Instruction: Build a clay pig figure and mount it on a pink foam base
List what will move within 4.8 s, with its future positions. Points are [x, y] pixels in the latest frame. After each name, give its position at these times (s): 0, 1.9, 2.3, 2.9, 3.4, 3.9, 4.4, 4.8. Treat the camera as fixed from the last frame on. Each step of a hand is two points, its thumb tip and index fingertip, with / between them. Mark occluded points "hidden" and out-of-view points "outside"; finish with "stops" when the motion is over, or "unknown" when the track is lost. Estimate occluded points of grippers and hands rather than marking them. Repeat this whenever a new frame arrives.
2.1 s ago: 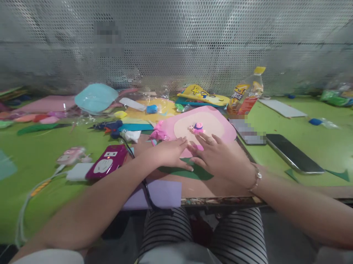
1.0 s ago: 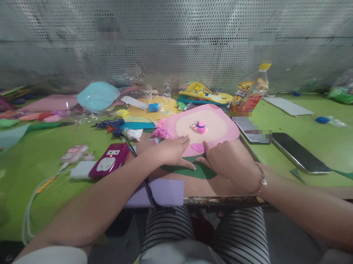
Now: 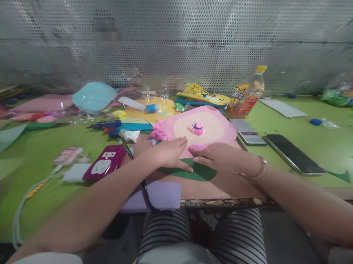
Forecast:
left hand: [193, 171]/[188, 140] [193, 172]/[187, 140] [192, 172]/[188, 140] [193, 171]/[188, 141] [195, 169]/[184, 139] [188, 160]/[184, 139] stops
right hand: [196, 161]/[194, 158] [200, 155]/[191, 151] [199, 152]/[191, 147] [194, 159]/[190, 153] [190, 160]/[183, 150] [192, 157]/[185, 155] [192, 158]/[180, 150] [195, 163]/[188, 157]

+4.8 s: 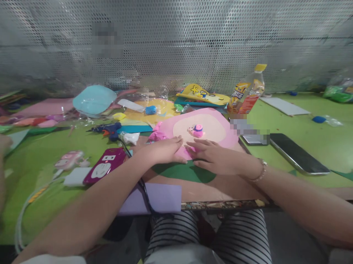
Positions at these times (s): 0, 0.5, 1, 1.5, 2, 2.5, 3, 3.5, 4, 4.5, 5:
right hand: [195, 164]/[189, 159] [194, 163]/[182, 153] [196, 168]/[189, 158] [194, 165]/[185, 150] [194, 165]/[191, 153] [197, 166]/[202, 158] [198, 164]/[195, 150] [201, 154]/[197, 149] [203, 155]/[203, 150] [191, 171]/[187, 156] [195, 172]/[195, 161]

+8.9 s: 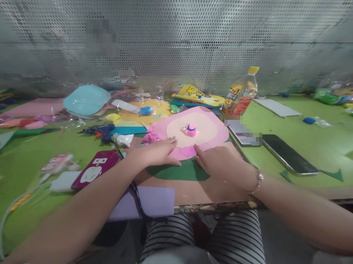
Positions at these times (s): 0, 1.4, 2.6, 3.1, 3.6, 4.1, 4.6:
pink clay in plastic bag: [151, 135] [151, 135] [183, 141] [185, 145] [185, 144] [183, 141] [183, 145]
left hand: [180, 166]/[178, 142] [182, 162]/[178, 145] [183, 149]/[182, 142] [189, 152]/[185, 143] [188, 151]/[185, 143] [183, 147]/[181, 140] [188, 153]/[183, 144]
right hand: [198, 158]/[199, 147] [211, 143]/[212, 146] [196, 142]/[209, 141] [192, 147]/[196, 142] [196, 146]/[198, 139] [203, 134]/[195, 136] [193, 153]/[190, 164]

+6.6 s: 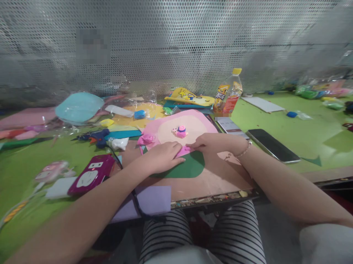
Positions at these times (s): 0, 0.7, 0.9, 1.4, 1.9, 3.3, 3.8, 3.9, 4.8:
left hand: [184, 160]/[180, 154] [186, 161]/[189, 149] stops

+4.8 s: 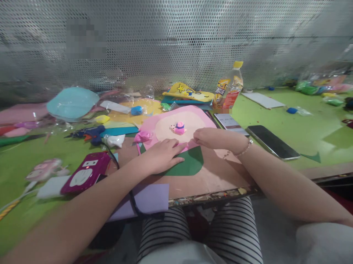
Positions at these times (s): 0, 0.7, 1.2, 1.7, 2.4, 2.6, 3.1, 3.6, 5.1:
flat pink clay patch: [186, 148] [186, 148] [178, 149] [178, 148] [184, 147] stops
left hand: [184, 159]/[186, 146] [182, 159]/[182, 143] [183, 160]/[180, 146] [183, 161]/[180, 145] [181, 152]/[176, 144] [177, 144]/[175, 143] [186, 156]/[187, 144] [190, 156]/[189, 142] [184, 152]/[180, 138]
right hand: [198, 141]/[200, 144] [208, 135]/[205, 137] [195, 152]/[183, 144] [193, 149]/[196, 150] [193, 125]/[193, 124] [186, 128]/[187, 118] [192, 140]/[187, 126] [189, 139]/[186, 124] [192, 131]/[193, 118]

